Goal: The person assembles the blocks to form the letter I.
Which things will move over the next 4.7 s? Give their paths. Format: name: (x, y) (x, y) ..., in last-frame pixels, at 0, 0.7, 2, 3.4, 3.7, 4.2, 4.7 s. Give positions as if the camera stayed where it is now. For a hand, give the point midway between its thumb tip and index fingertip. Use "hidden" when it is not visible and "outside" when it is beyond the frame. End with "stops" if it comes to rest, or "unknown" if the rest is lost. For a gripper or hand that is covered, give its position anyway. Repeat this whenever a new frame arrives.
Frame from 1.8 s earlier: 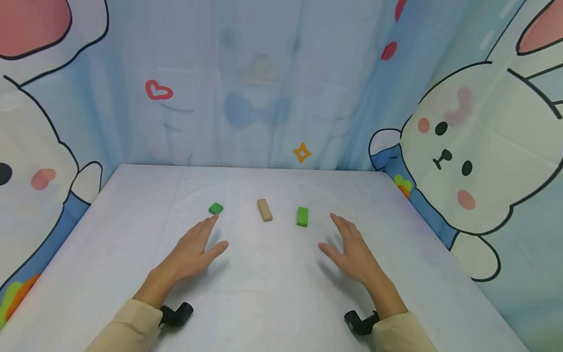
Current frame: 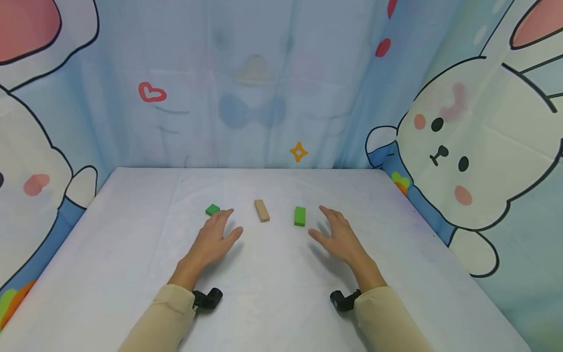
left hand: (254, 217) (262, 214) (271, 213) (277, 207) stops
right hand: (330, 217) (328, 214) (320, 216) stops

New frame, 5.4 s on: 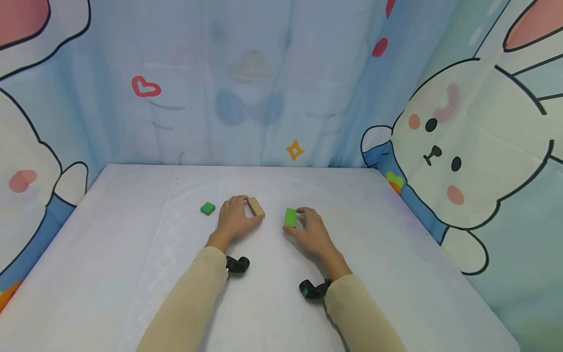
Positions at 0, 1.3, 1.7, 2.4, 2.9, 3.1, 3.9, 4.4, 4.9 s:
light green rectangular block: (290, 217) (284, 226) (282, 228) (278, 235) (276, 239) (275, 241) (267, 252) (265, 258) (265, 261)
right hand: (307, 216) (301, 225) (299, 227) (295, 233) (292, 238) (290, 240) (282, 250) (280, 256) (281, 259)

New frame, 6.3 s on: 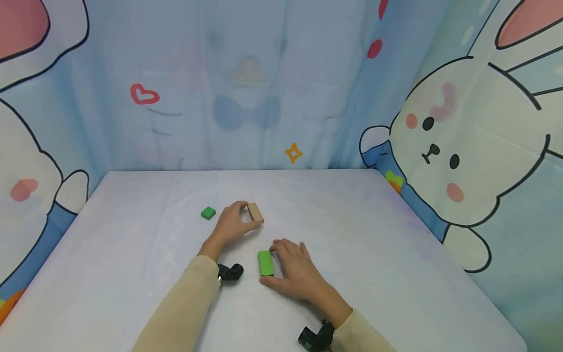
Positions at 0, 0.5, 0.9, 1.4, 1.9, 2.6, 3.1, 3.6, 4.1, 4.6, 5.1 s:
natural wood rectangular block: (255, 212) (255, 213) (253, 213) (254, 216) (255, 219) (257, 225) (259, 229) (261, 233) stops

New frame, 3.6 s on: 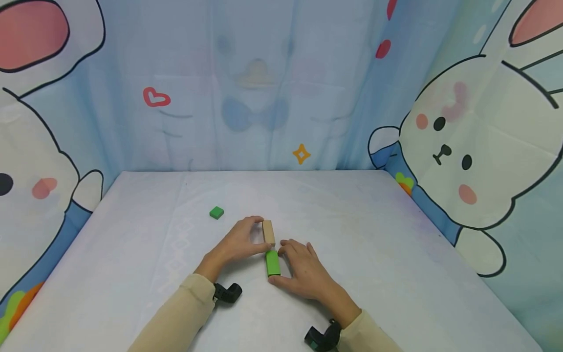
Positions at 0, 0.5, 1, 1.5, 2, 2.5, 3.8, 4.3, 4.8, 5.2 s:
left hand: (283, 230) (284, 232) (285, 233) (284, 234) (285, 235) (284, 236) (275, 229) (260, 223) (246, 216) (232, 211)

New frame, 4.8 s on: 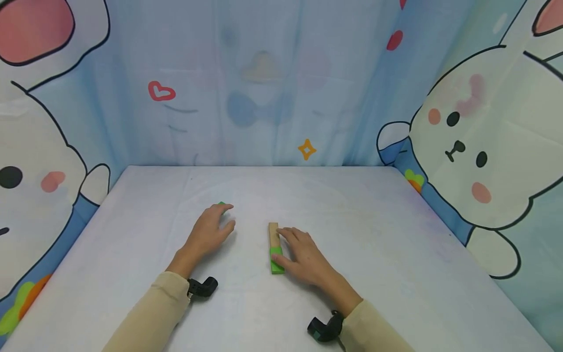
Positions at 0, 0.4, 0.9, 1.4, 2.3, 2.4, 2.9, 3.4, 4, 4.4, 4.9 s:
small dark green square block: (222, 203) (222, 203) (222, 203) (222, 203) (221, 210) (222, 210) (222, 210) (231, 208) (241, 208) (247, 209) (253, 209)
left hand: (250, 212) (237, 207) (236, 207) (237, 207) (237, 209) (238, 209) (238, 208) (248, 206) (257, 207) (262, 208) (268, 208)

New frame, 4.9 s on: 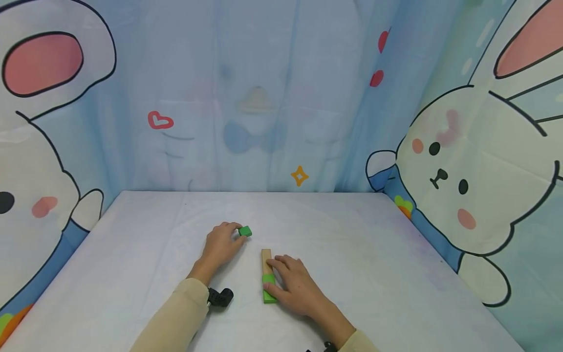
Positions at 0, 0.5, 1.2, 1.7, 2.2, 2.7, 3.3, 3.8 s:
small dark green square block: (245, 232) (250, 230) (256, 231) (261, 233) (264, 236) stops
left hand: (261, 231) (266, 229) (272, 230) (276, 231) (279, 233) (279, 234) (279, 234) (274, 234)

